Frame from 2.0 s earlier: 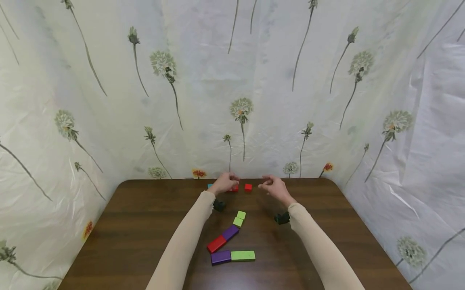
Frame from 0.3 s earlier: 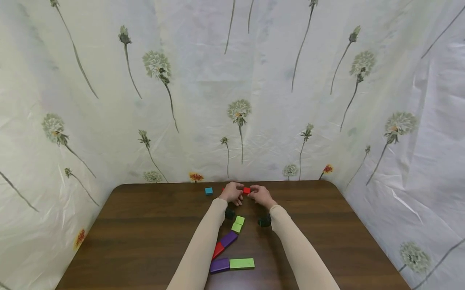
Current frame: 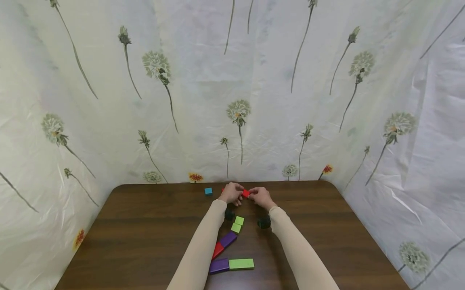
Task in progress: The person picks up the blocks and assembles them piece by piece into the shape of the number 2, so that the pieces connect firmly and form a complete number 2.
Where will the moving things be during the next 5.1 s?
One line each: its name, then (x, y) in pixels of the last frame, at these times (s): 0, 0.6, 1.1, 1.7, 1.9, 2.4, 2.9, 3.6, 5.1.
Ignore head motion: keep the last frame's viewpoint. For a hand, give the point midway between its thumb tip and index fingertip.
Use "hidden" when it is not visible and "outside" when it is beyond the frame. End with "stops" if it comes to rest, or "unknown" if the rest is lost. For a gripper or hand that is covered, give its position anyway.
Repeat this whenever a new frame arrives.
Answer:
small red block: (246, 193) (245, 196) (245, 197) (245, 197) (245, 196) (245, 196) (245, 198) (243, 201) (239, 208)
left hand: (252, 188) (252, 191) (251, 192) (250, 194) (251, 193) (251, 193) (249, 195) (247, 199) (243, 207)
right hand: (257, 192) (255, 194) (253, 196) (256, 196) (256, 196) (256, 196) (255, 198) (254, 200) (250, 204)

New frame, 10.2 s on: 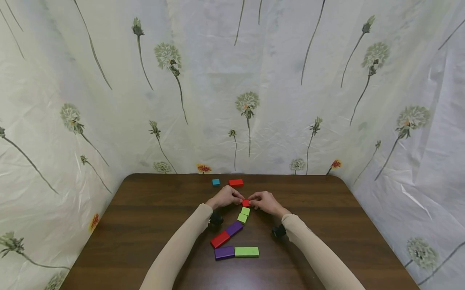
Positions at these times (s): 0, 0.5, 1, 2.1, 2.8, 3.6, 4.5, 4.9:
left hand: (251, 198) (249, 200) (248, 208) (246, 208) (247, 209) (246, 207) (249, 202) (251, 204)
right hand: (257, 198) (259, 200) (257, 204) (255, 204) (257, 208) (258, 204) stops

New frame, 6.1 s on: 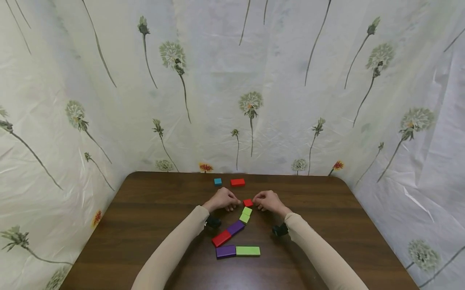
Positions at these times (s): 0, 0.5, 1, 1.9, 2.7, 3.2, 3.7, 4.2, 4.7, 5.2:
left hand: (248, 201) (239, 193) (236, 187) (236, 184) (237, 181) (239, 181) (242, 182) stops
right hand: (262, 198) (265, 191) (265, 186) (262, 182) (259, 180) (256, 181) (253, 183) (254, 184) (256, 192) (257, 203)

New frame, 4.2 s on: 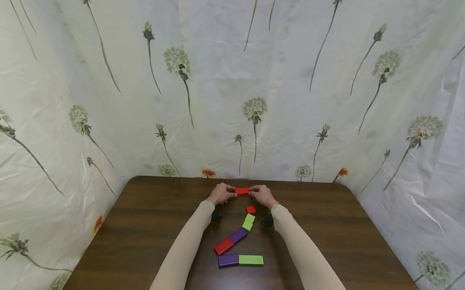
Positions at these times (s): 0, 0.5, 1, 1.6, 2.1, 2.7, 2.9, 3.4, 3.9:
long red block: (242, 191) (242, 192) (241, 192) (239, 195) (235, 198) (235, 202) (236, 203) stops
left hand: (245, 190) (246, 190) (246, 190) (243, 192) (240, 195) (240, 198) (241, 200) stops
right hand: (257, 190) (259, 198) (260, 210) stops

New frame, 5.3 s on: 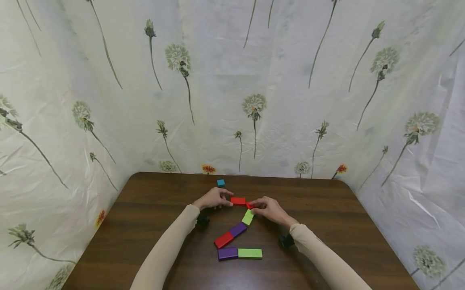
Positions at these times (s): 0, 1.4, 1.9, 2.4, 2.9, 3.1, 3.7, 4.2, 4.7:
left hand: (242, 198) (232, 199) (221, 195) (216, 188) (217, 184) (217, 184) (222, 181) (225, 180) (227, 181)
right hand: (259, 205) (264, 194) (267, 190) (265, 185) (257, 182) (252, 181) (243, 178) (236, 181) (235, 184)

